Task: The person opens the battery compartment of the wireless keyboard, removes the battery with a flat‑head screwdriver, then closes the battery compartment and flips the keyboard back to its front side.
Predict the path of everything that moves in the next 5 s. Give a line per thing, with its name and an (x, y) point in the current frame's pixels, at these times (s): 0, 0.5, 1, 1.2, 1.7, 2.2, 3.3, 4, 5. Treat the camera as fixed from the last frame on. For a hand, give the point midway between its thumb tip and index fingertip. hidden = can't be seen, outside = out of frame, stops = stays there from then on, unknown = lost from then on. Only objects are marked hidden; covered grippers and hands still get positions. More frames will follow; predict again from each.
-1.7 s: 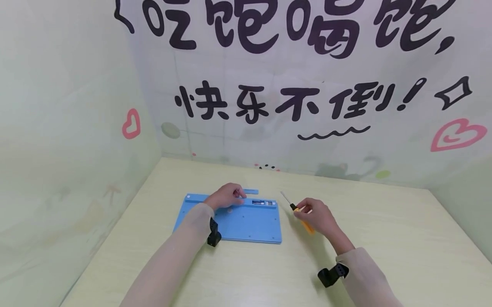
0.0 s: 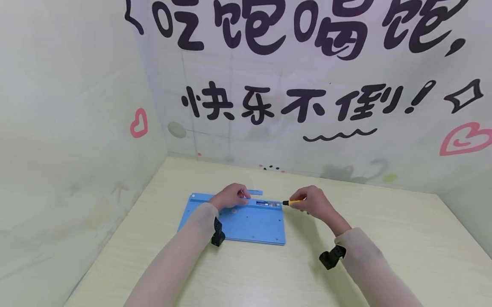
orange-handled flat-head screwdriver: (293, 202) (291, 200) (286, 194) (284, 194) (282, 191) (292, 200) (284, 192) (293, 205) (296, 219)
left hand: (249, 201) (249, 202) (249, 201) (250, 202) (250, 202) (249, 201) (249, 202) (250, 202) (265, 207)
right hand: (292, 205) (290, 202) (286, 197) (286, 195) (287, 190) (293, 201) (288, 191) (293, 206) (294, 220)

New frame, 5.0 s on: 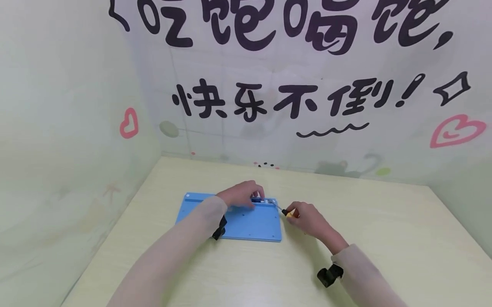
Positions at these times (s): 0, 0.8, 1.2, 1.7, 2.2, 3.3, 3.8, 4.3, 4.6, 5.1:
orange-handled flat-head screwdriver: (291, 216) (302, 220) (304, 222) (302, 224) stops
right hand: (288, 217) (301, 221) (302, 222) (300, 223) (299, 220) (301, 219) (302, 220) (299, 216) (285, 219) (274, 225)

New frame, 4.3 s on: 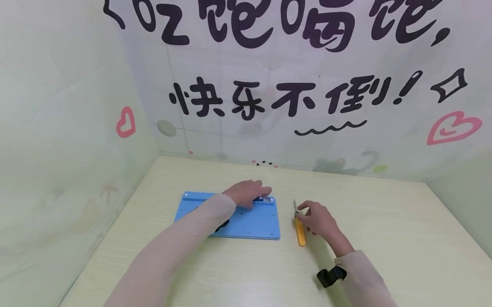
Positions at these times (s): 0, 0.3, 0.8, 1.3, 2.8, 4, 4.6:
small black battery: (259, 199) (259, 199) (260, 197) (256, 191) (229, 184) (228, 187) hidden
left hand: (260, 203) (260, 202) (262, 198) (262, 194) (232, 191) (233, 187) (235, 196)
right hand: (297, 215) (283, 217) (273, 223) stops

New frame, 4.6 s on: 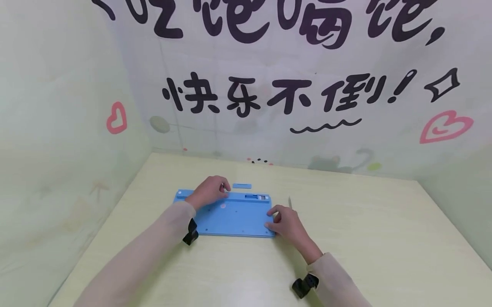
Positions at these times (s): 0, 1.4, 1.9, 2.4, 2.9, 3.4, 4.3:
small blue battery cover: (242, 186) (242, 186) (242, 186) (240, 185) (242, 186) (244, 188) (251, 193)
right hand: (267, 221) (244, 180) (243, 185) (242, 187) (244, 187) (247, 189) (253, 192)

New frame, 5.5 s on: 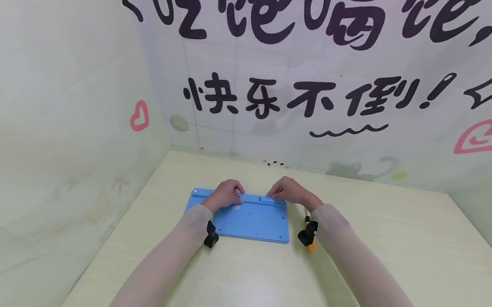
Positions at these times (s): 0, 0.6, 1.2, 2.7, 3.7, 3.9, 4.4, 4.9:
left hand: (244, 198) (245, 199) (244, 199) (245, 198) (234, 199) (228, 201) (210, 205) (195, 213)
right hand: (271, 197) (271, 198) (270, 198) (271, 197) (271, 200) (273, 203) (280, 212) (283, 223)

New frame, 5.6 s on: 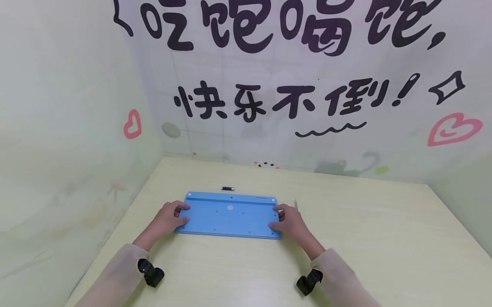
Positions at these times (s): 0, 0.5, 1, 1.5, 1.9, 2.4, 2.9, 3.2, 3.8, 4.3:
blue wireless keyboard: (229, 215) (229, 215) (229, 215) (228, 211) (227, 207) (228, 202) (227, 201) (226, 199) (223, 192) (220, 192)
small blue battery cover: (258, 199) (258, 198) (258, 197) (258, 195) (258, 190) (259, 187) (257, 187) (256, 186) (251, 184) (246, 186)
left hand: (188, 215) (186, 214) (183, 214) (179, 207) (178, 202) (177, 195) (178, 192) (180, 186) (179, 170) (180, 164)
right hand: (273, 218) (273, 217) (274, 216) (274, 213) (274, 209) (274, 206) (272, 204) (270, 204) (264, 203) (259, 207)

